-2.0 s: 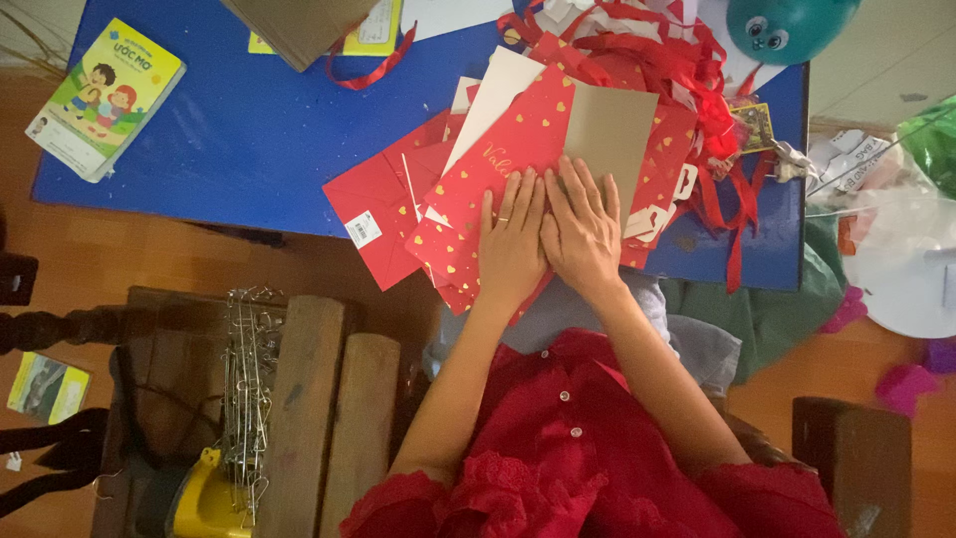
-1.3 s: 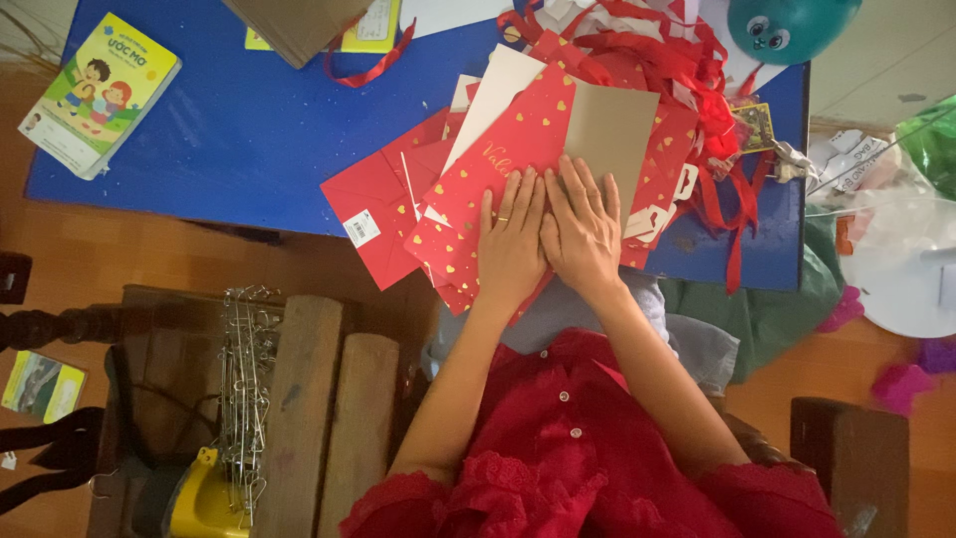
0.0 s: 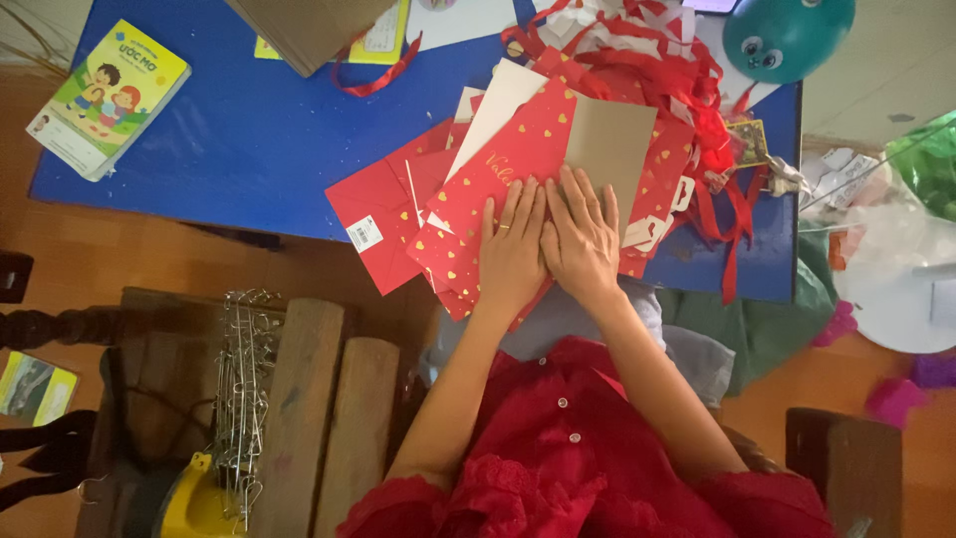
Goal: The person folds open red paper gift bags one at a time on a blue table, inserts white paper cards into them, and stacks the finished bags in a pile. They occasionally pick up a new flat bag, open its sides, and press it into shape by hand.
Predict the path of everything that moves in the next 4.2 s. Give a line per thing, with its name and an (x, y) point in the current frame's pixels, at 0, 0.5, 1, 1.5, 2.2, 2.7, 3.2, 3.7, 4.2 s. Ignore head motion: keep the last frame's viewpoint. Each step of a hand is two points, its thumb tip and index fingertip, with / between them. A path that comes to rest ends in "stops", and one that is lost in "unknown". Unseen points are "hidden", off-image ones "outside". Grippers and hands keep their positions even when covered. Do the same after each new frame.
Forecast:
red Valentine's gift bag with gold hearts: (503, 172) (503, 172) (503, 172) (503, 172) (499, 188) (492, 195) (476, 181) (500, 152) (535, 163)
white card with gray-brown back: (608, 152) (608, 152) (608, 152) (597, 152) (680, 146) (679, 167) (633, 157) stops
left hand: (545, 232)/(538, 190) (585, 289)/(600, 261) (677, 488)/(724, 466) (513, 218)/(509, 192) (496, 269)/(501, 213) (577, 211)/(545, 148) (524, 202)/(519, 206) (451, 161)/(456, 149) (463, 133)/(467, 113)
right hand: (550, 225)/(552, 183) (551, 222)/(555, 179) (553, 224)/(557, 182) (557, 230)/(608, 154) (710, 176)/(716, 129) (705, 182)/(722, 142) (595, 209)/(582, 193) (481, 192)/(469, 171) (512, 177)/(497, 156)

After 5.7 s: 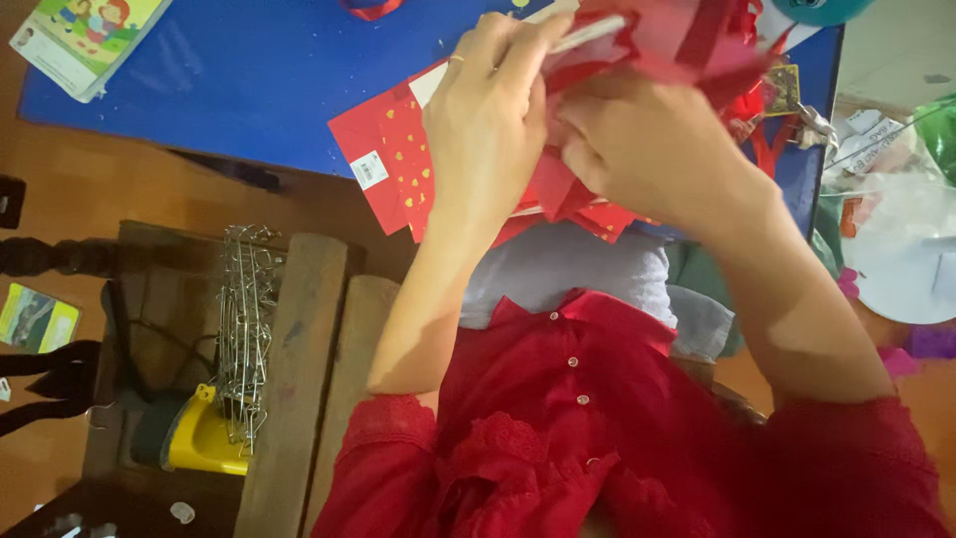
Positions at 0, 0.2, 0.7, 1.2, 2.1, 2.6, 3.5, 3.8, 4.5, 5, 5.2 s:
red Valentine's gift bag with gold hearts: (612, 82) (594, 98) (503, 41) (585, 46) (578, 64) (608, 129) (598, 81) (611, 113) (569, 82) (625, 127) (612, 121)
white card with gray-brown back: (677, 62) (677, 62) (677, 62) (677, 62) (677, 62) (677, 62) outside outside (569, 67) hidden hidden
left hand: (527, 64)/(563, 5) (505, 63)/(538, 13) (390, 18)/outside outside outside (502, 19)/outside (499, 34)/(520, 12) (523, 76)/(539, 47) (444, 87)/outside (513, 103)/(584, 20) (495, 99)/(565, 14)
right hand: (577, 139)/(580, 127) (569, 164)/(564, 145) (614, 112)/(602, 94) (627, 9)/(625, 1) (587, 149)/(582, 146) (802, 33)/(773, 13) outside outside (655, 58)/(658, 46) (557, 135)/(539, 129) (560, 121)/(542, 113)

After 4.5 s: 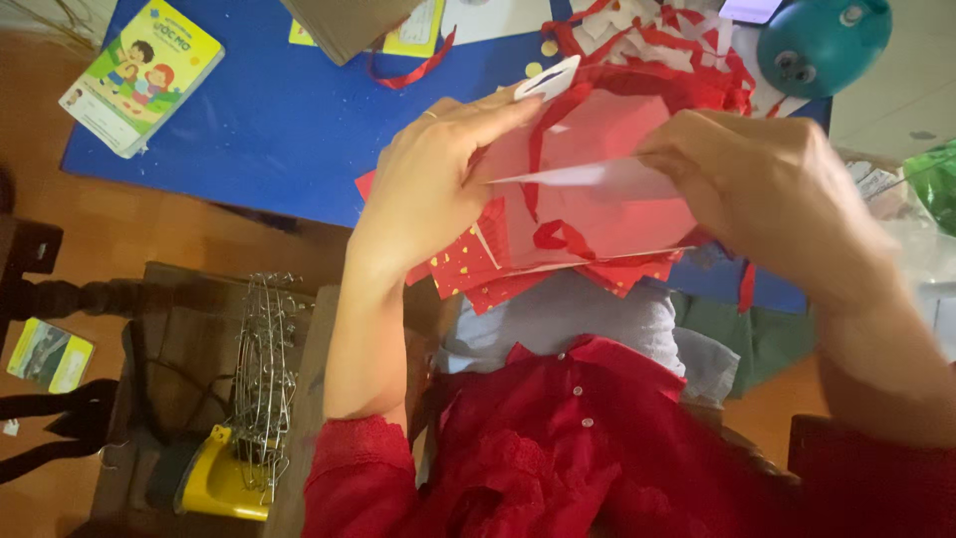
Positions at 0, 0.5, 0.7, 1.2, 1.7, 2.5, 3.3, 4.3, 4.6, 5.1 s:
red Valentine's gift bag with gold hearts: (590, 172) (642, 215) (625, 194) (642, 201) (647, 251) (617, 188) (595, 210) (590, 196) (594, 190) (573, 170)
left hand: (477, 172)/(533, 97) (540, 190)/(605, 127) (523, 185)/(588, 119) (555, 182)/(617, 116) (533, 215)/(591, 158) (510, 172)/(538, 131) (543, 256)/(510, 181) (528, 247)/(511, 188) (532, 252)/(510, 187) (522, 234)/(493, 180)
right hand: (668, 158)/(670, 149) (571, 199)/(554, 192) (573, 185)/(557, 177) (556, 208)/(536, 196) (574, 270)/(548, 249) (636, 244)/(595, 205) (629, 242)/(630, 202) (634, 226)/(640, 206) (630, 225)/(639, 207) (623, 220)/(634, 193)

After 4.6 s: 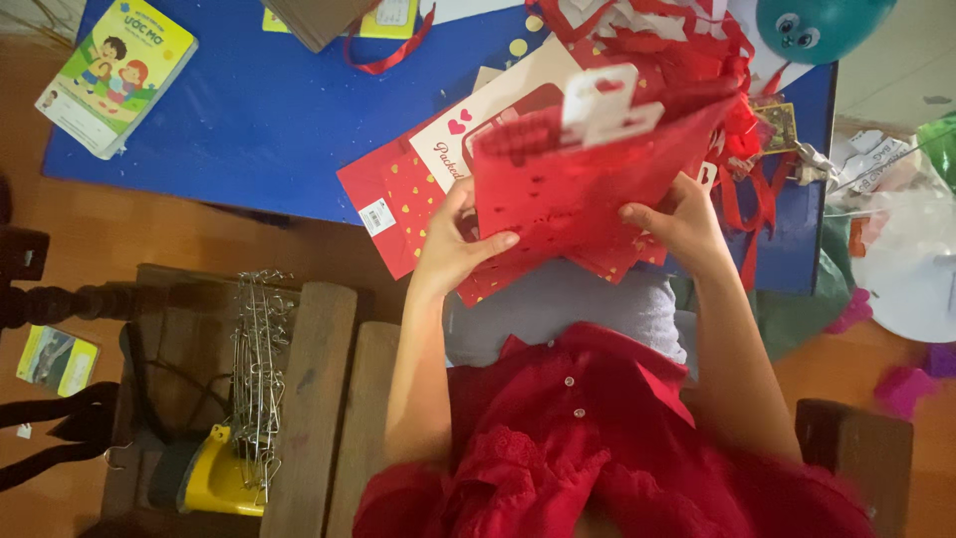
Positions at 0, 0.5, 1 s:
red Valentine's gift bag with gold hearts: (583, 172) (560, 152) (564, 137)
left hand: (519, 240)/(494, 172) (508, 222)/(477, 166) (510, 210)/(484, 168)
right hand: (622, 208)/(632, 188) (614, 203)/(626, 174) (634, 185)/(637, 174)

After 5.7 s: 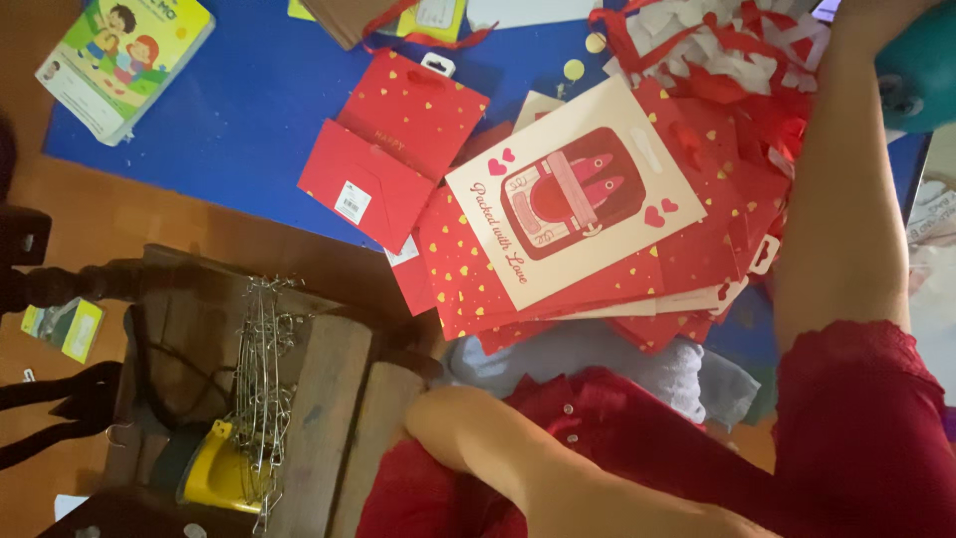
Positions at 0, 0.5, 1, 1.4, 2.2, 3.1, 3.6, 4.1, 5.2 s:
cream 'Packed with Love' gift bag: (574, 191) (574, 191) (574, 191) (562, 190) (561, 221) (589, 217) (610, 237) (593, 229) (672, 230)

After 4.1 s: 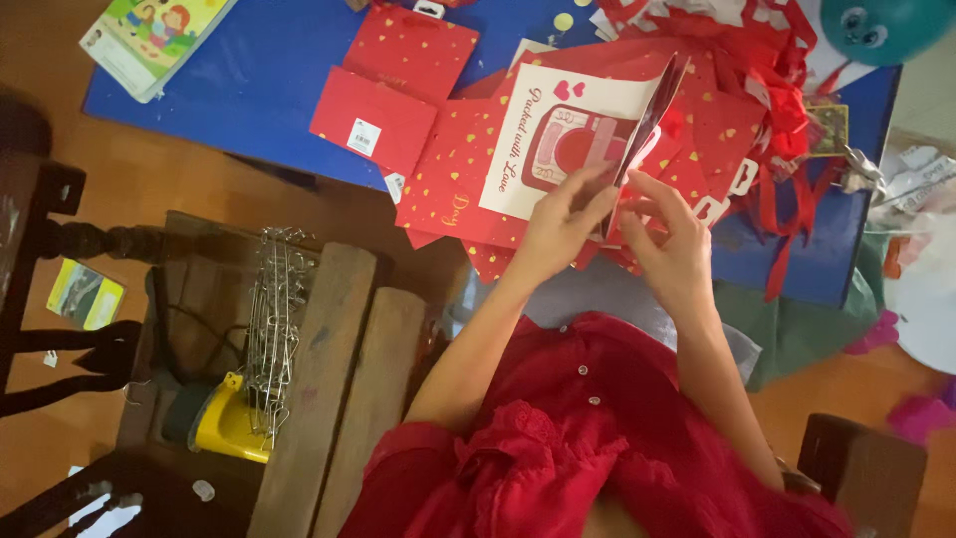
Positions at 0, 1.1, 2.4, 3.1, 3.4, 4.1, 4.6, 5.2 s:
cream 'Packed with Love' gift bag: (580, 146) (644, 116) (648, 110) (604, 95) (585, 92) (612, 69) (607, 73) (588, 128)
bunch of red and white ribbons: (732, 37) (732, 37) (732, 37) (732, 37) (732, 37) (732, 37) (732, 37) outside
left hand: (610, 200)/(612, 167) (616, 204)/(639, 196) (545, 4)/(547, 3) (462, 97)/(509, 57) (467, 55)/(508, 36) (500, 45)/(533, 32) (500, 59)/(529, 42) (484, 139)/(514, 111)
right hand: (629, 219)/(639, 176) (636, 186)/(631, 155) (629, 204)/(609, 182) (793, 46)/(792, 28) (731, 23)/outside outside (759, 59)/(824, 49) (638, 12)/outside

